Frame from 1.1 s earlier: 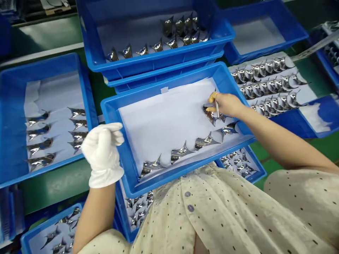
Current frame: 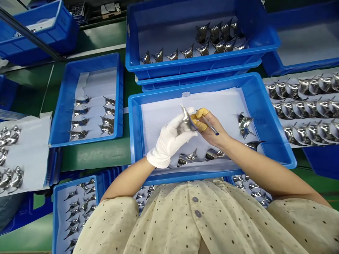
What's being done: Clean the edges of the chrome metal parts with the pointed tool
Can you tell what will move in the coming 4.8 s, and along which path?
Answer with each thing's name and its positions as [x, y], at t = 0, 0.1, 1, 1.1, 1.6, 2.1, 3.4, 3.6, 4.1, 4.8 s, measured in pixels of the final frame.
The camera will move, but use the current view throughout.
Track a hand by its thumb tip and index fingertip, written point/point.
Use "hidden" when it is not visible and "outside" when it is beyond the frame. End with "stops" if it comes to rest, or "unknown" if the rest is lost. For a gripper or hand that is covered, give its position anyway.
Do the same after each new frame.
pointed metal scraping tool: [210, 125] [208, 127] [225, 119] [227, 120] [216, 131] [217, 133] hidden hidden [218, 116] [221, 118]
curved chrome metal part: [189, 120] [192, 125] [192, 124] [192, 124] [188, 123] [187, 123] [186, 127] [191, 129] [193, 123] [194, 126]
left hand: [196, 132]/[194, 115] [199, 136]/[195, 116] [195, 133]/[186, 140] [187, 124]/[182, 139] [184, 122]/[180, 134] [183, 120]/[183, 131] [188, 126]/[187, 130] [191, 128]/[189, 133] [175, 117]/[185, 139] [190, 124]/[189, 138]
right hand: [192, 124]/[199, 119] [190, 125]/[198, 121] [199, 120]/[209, 109] [200, 123]/[214, 110] [190, 141]/[204, 126] [194, 135]/[199, 126] [193, 129]/[186, 124] [198, 123]/[190, 118] [201, 116]/[194, 112] [199, 118]/[195, 116]

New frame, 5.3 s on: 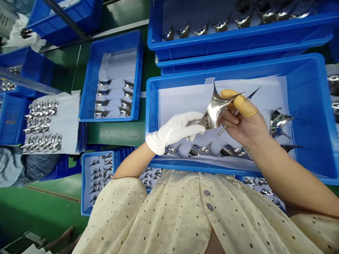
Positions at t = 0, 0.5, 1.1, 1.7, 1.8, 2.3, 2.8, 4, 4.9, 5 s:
pointed metal scraping tool: [239, 109] [218, 100] outside [280, 13] [283, 24] [299, 93] [224, 118] hidden [237, 105] [237, 105]
curved chrome metal part: [216, 109] [184, 80] outside [221, 5] stops
curved chrome metal part: [279, 123] [279, 123] [279, 123] [279, 123] [279, 123] [243, 84] [191, 109] [199, 108] stops
left hand: [208, 128]/[203, 130] [189, 94]/[191, 84] [182, 89]/[188, 86] [182, 91]/[187, 90] [186, 93]/[192, 92] [221, 125]/[224, 126] [208, 119]/[207, 102] [200, 112]/[195, 124] [194, 113]/[196, 110] [194, 113]/[195, 110]
right hand: [231, 97]/[221, 98] [194, 104]/[197, 96] outside/[238, 3] [265, 16]/[268, 35] [265, 81]/[283, 80] [257, 97]/[264, 96] [210, 111]/[207, 110] unknown

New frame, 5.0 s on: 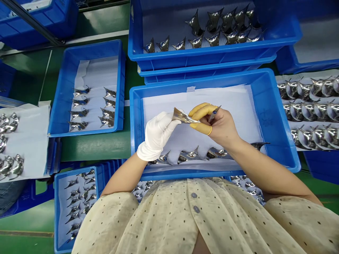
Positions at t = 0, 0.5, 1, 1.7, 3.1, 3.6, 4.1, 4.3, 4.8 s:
pointed metal scraping tool: [215, 114] [213, 116] [211, 118] [215, 113] [113, 80] [118, 95] [170, 135] [176, 133] [209, 122]
curved chrome metal part: [184, 117] [183, 119] [184, 117] [186, 123] [103, 86] [116, 101] [117, 107] stops
curved chrome metal part: [160, 159] [160, 159] [160, 159] [160, 159] [160, 159] [160, 159] [158, 159] [155, 157] [178, 126]
small blue paper-lined tray: [88, 88] [88, 88] [88, 88] [88, 88] [84, 102] [88, 110] [91, 111] [94, 111] [94, 111]
left hand: [178, 122]/[180, 118] [177, 123]/[179, 115] [179, 122]/[178, 127] [183, 119]/[182, 130] [122, 139]/[117, 138] [128, 154]/[123, 152] [106, 153]/[112, 152] [110, 135]/[119, 139] [168, 127]/[183, 119]
right hand: [187, 127]/[193, 122] [186, 129]/[193, 124] [188, 128]/[190, 119] [191, 116]/[191, 112] [118, 84]/[118, 85] [122, 97]/[123, 97] [154, 156]/[156, 152] [152, 152]/[155, 151] [191, 131]/[193, 125]

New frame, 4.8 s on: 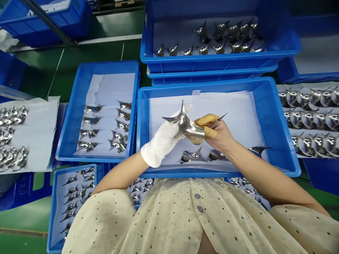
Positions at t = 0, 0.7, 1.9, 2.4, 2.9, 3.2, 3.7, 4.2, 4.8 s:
pointed metal scraping tool: [216, 123] [204, 126] [216, 116] [214, 117] [214, 117] [210, 118] [210, 120] [210, 118] [214, 117]
left hand: [179, 124]/[191, 119] [200, 132]/[196, 119] [189, 119]/[180, 135] [184, 116]/[180, 137] [181, 118]/[183, 133] [185, 119]/[183, 133] [182, 116]/[181, 134] [182, 114]/[184, 131] [184, 117]/[183, 125]
right hand: [199, 129]/[199, 125] [193, 123]/[187, 116] [194, 124]/[197, 116] [196, 114]/[197, 115] [195, 114]/[196, 113] [194, 115]/[192, 114] [192, 118]/[193, 117] [199, 110]/[195, 110] [197, 111]/[196, 111]

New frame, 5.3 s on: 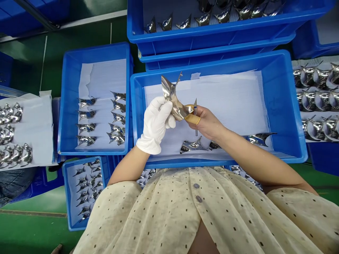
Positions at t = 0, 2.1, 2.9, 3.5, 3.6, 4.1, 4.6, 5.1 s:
pointed metal scraping tool: [196, 116] [224, 108] [207, 105] [210, 106] [211, 106] [215, 107] [214, 104] [213, 105]
curved chrome metal part: [175, 100] [184, 6] stops
curved chrome metal part: [191, 145] [189, 116] [181, 114] [184, 116] [184, 115] [183, 109] [185, 116] [182, 108]
left hand: [172, 101]/[172, 104] [161, 89]/[165, 100] [200, 125]/[186, 119] [201, 130]/[181, 127] [201, 130]/[183, 125] [187, 116]/[181, 118] [167, 102]/[178, 127] [177, 102]/[184, 111]
right hand: [179, 117]/[182, 116] [195, 115]/[199, 110] [187, 108]/[185, 104] [189, 110]/[188, 110] [189, 110]/[188, 110] [190, 111]/[192, 108] [196, 102]/[194, 102] [197, 97]/[192, 101]

